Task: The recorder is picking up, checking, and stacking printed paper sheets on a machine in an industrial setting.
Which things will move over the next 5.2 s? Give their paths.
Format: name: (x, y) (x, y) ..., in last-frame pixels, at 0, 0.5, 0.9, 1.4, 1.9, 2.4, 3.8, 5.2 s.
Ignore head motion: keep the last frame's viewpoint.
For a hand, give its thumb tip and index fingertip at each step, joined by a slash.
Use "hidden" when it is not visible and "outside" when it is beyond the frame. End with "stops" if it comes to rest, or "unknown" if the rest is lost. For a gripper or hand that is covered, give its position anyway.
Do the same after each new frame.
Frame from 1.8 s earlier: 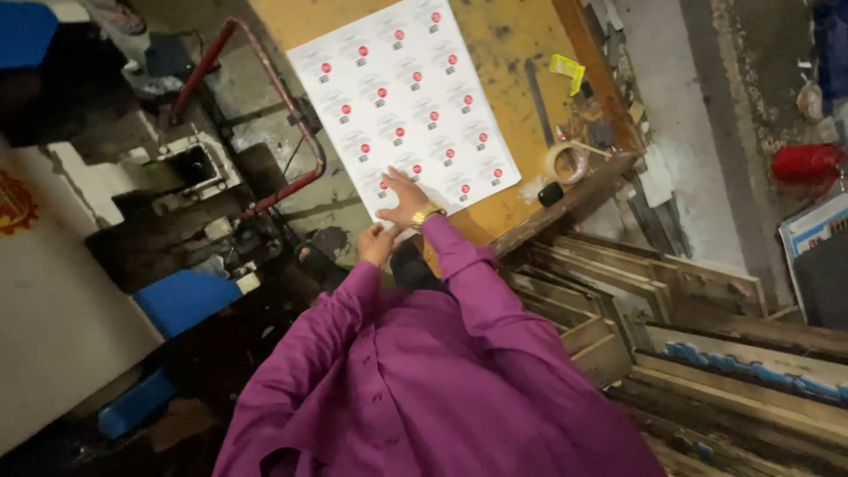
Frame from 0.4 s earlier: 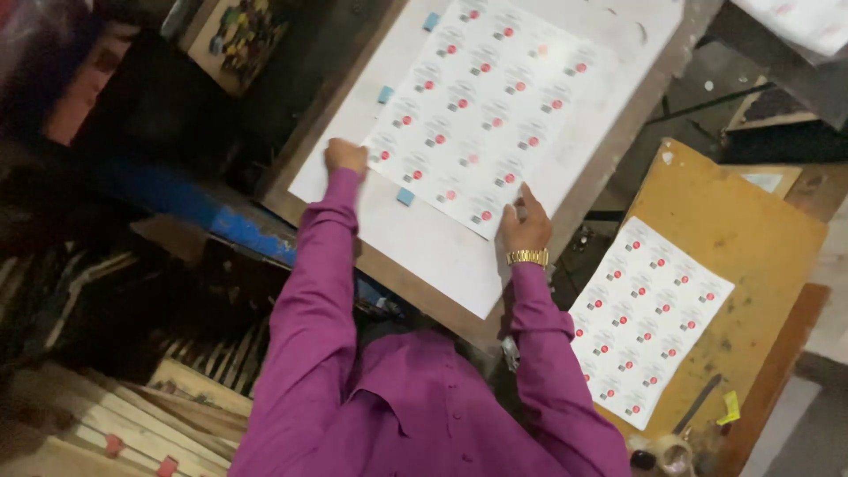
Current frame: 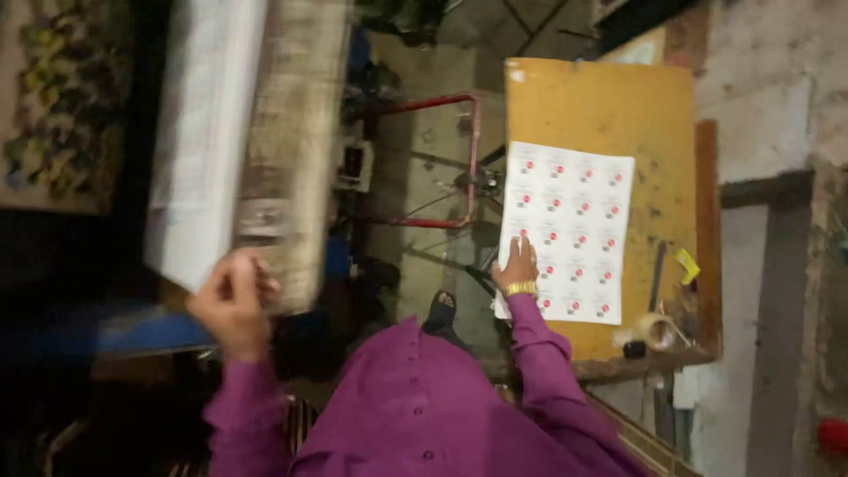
printed label sheet: (567, 233) (588, 232) (600, 234) (491, 185) (330, 110) (231, 105) (231, 105) hidden
printed label sheet: hidden hidden (584, 230) (584, 230) (584, 230) (584, 230) (525, 223) hidden
left hand: (250, 253)/(261, 250) (512, 304)/(508, 298) (540, 279)/(545, 276) (422, 244)/(427, 247) (254, 172)/(248, 176) (222, 242)/(228, 237) (500, 266)/(501, 262) (485, 321)/(483, 315)
right hand: (495, 255)/(511, 229) (511, 282)/(534, 248) (599, 303)/(620, 292) (517, 254)/(517, 235) (408, 175)/(413, 150) (483, 235)/(490, 210) (559, 277)/(547, 266) (511, 312)/(534, 279)

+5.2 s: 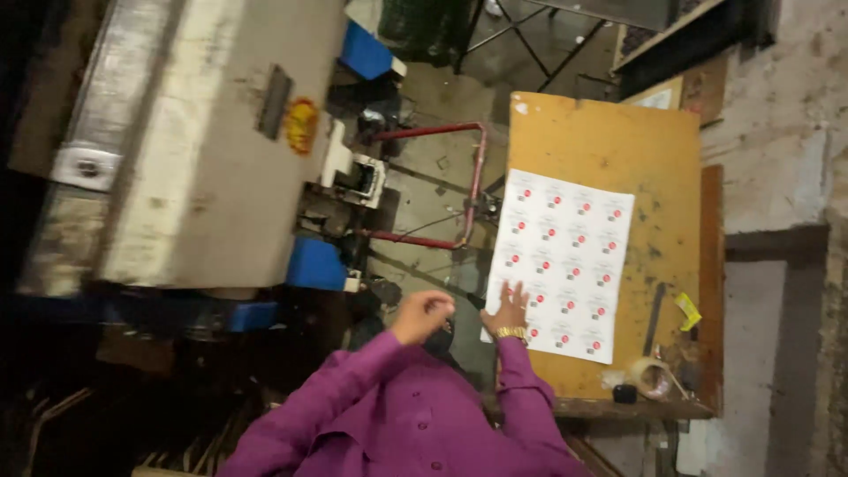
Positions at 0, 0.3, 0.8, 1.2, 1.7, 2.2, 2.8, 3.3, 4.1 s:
printed label sheet: (560, 265) (594, 265) (586, 257) (402, 139) (290, 112) (221, 113) stops
printed label sheet: hidden hidden (557, 260) (557, 260) (557, 260) (557, 260) (577, 241) (565, 247) (319, 111)
left hand: (449, 308)/(448, 302) (513, 330)/(502, 320) (510, 277)/(516, 273) (345, 224)/(354, 234) (241, 174)/(231, 176) (214, 221)/(219, 212) (492, 315)/(490, 307) (515, 281)/(521, 275) (247, 170)/(238, 172)
right hand: (484, 312)/(510, 280) (504, 305)/(516, 282) (573, 333)/(575, 321) (494, 235)/(490, 214) (373, 192)/(382, 171) (470, 265)/(483, 244) (498, 295)/(515, 269) (578, 334)/(591, 322) (384, 179)/(389, 157)

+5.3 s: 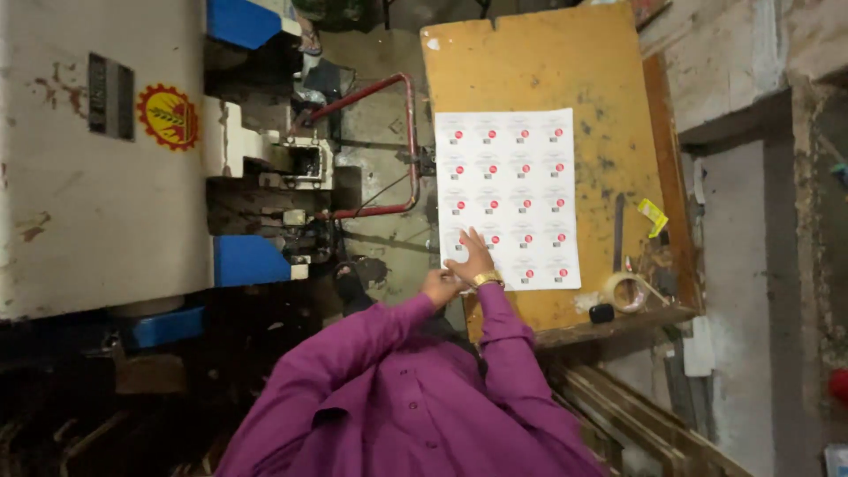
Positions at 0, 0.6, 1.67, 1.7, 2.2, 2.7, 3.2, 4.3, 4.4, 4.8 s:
printed label sheet: (507, 199) (449, 186) (180, 144) (154, 143) (138, 170) (117, 204) (90, 249) hidden hidden hidden
printed label sheet: hidden (508, 219) (508, 219) (508, 219) (508, 219) (513, 216) (405, 219) outside outside hidden
left hand: (463, 282)/(457, 276) (398, 246)/(404, 235) (80, 239)/(78, 241) (68, 246)/(67, 244) (361, 295)/(365, 289) (476, 279)/(476, 283) (368, 254)/(377, 250) (75, 299)/(90, 293) (161, 306)/(176, 302) (441, 304)/(442, 299)
right hand: (449, 261)/(465, 229) (494, 268)/(495, 254) (288, 208)/(272, 187) (307, 214)/(295, 192) (429, 283)/(450, 247) (499, 269)/(515, 247) (480, 260)/(470, 267) (404, 256)/(408, 228) (428, 279)/(445, 245) (448, 278)/(459, 245)

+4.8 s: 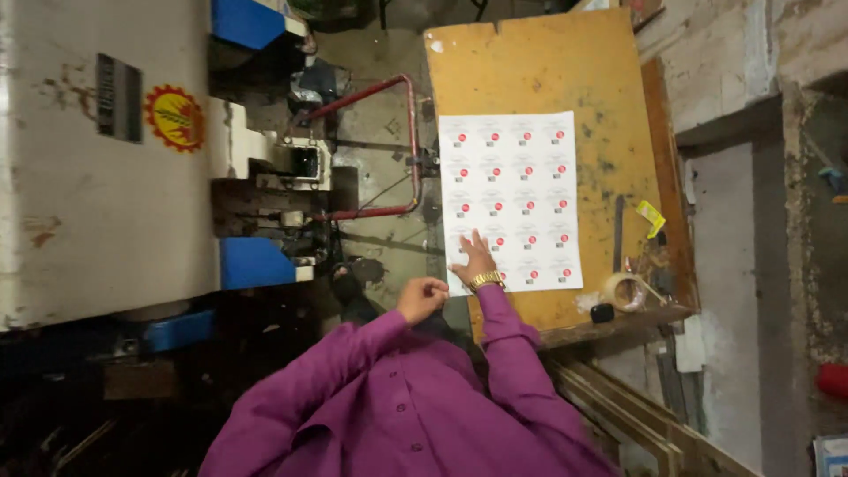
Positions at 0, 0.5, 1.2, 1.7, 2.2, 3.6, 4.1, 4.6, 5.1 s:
printed label sheet: (510, 203) (515, 202) (233, 123) (199, 146) hidden (141, 192) hidden hidden hidden
printed label sheet: hidden (491, 215) (491, 215) (491, 215) (491, 215) (295, 145) (214, 155) hidden hidden
printed label sheet: hidden hidden hidden hidden hidden (477, 212) (477, 212) (477, 212) (502, 202)
left hand: (445, 293)/(446, 288) (472, 256)/(476, 253) (194, 235)/(195, 239) (129, 253)/(117, 256) (322, 291)/(327, 283) (226, 244)/(239, 253) (148, 251)/(139, 255) (269, 308)/(255, 326) (468, 289)/(461, 282)
right hand: (450, 268)/(461, 235) (558, 273)/(573, 260) (340, 187)/(333, 167) (300, 209)/(290, 182) (440, 284)/(458, 248) (398, 206)/(391, 184) (289, 212)/(279, 189) (424, 278)/(440, 245) (456, 269)/(467, 242)

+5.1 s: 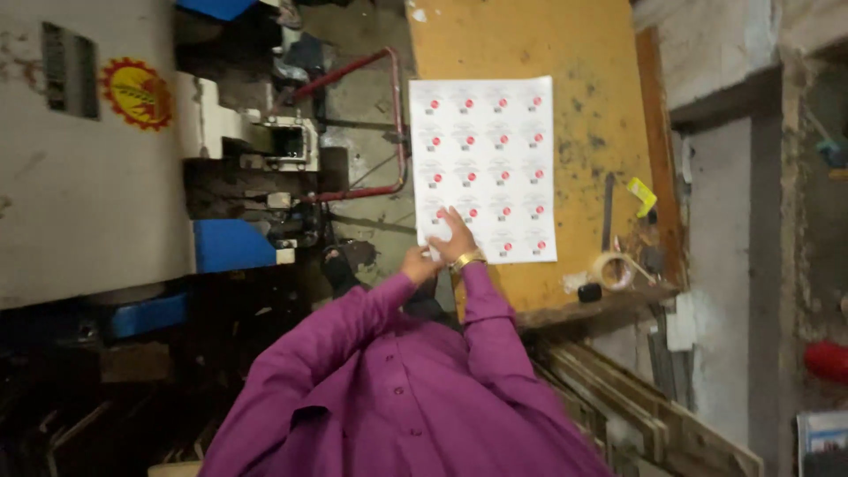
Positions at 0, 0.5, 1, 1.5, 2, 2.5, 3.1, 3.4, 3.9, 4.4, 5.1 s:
printed label sheet: (482, 170) (482, 175) (252, 82) (189, 117) hidden hidden hidden (91, 169) hidden hidden hidden
printed label sheet: hidden (526, 189) (526, 189) (526, 189) (526, 189) (504, 176) (449, 169) (279, 111) (191, 121) hidden hidden
left hand: (446, 260)/(439, 253) (441, 231)/(451, 228) (185, 203)/(196, 211) (100, 234)/(92, 237) (167, 291)/(178, 285) (470, 265)/(467, 254) (408, 245)/(419, 241) (212, 233)/(226, 238) (123, 219)/(115, 227) (146, 301)/(157, 296) (462, 257)/(464, 254)
right hand: (434, 239)/(446, 211) (529, 256)/(531, 243) (356, 174)/(352, 151) (249, 202)/(236, 169) (421, 264)/(441, 229) (464, 250)/(483, 219) (506, 238)/(504, 217) (385, 195)/(376, 172) (267, 199)/(258, 175) (423, 268)/(448, 230) (506, 257)/(519, 237)

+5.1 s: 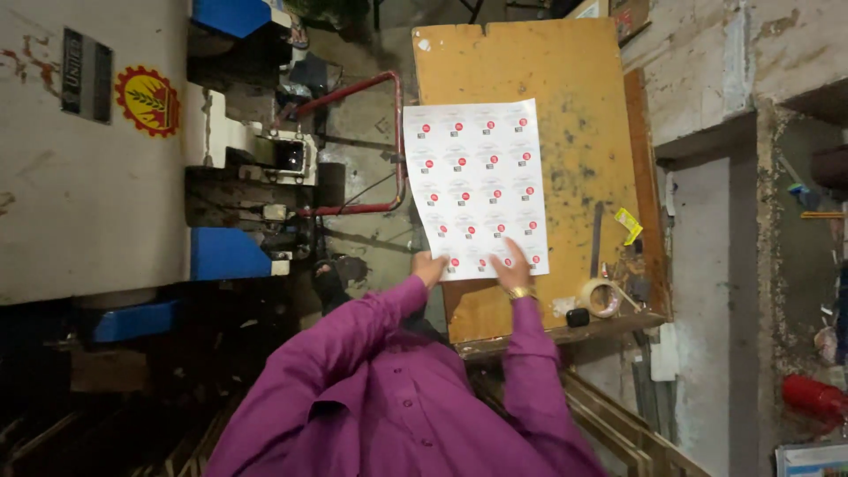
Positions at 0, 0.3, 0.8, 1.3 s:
printed label sheet: (477, 189) (450, 181) (268, 100) (190, 114)
left hand: (446, 256)/(449, 253) (410, 230)/(418, 224) (187, 228)/(198, 236) (103, 214)/(95, 218)
right hand: (489, 255)/(502, 236) (497, 268)/(501, 254) (349, 191)/(345, 164) (238, 186)/(232, 157)

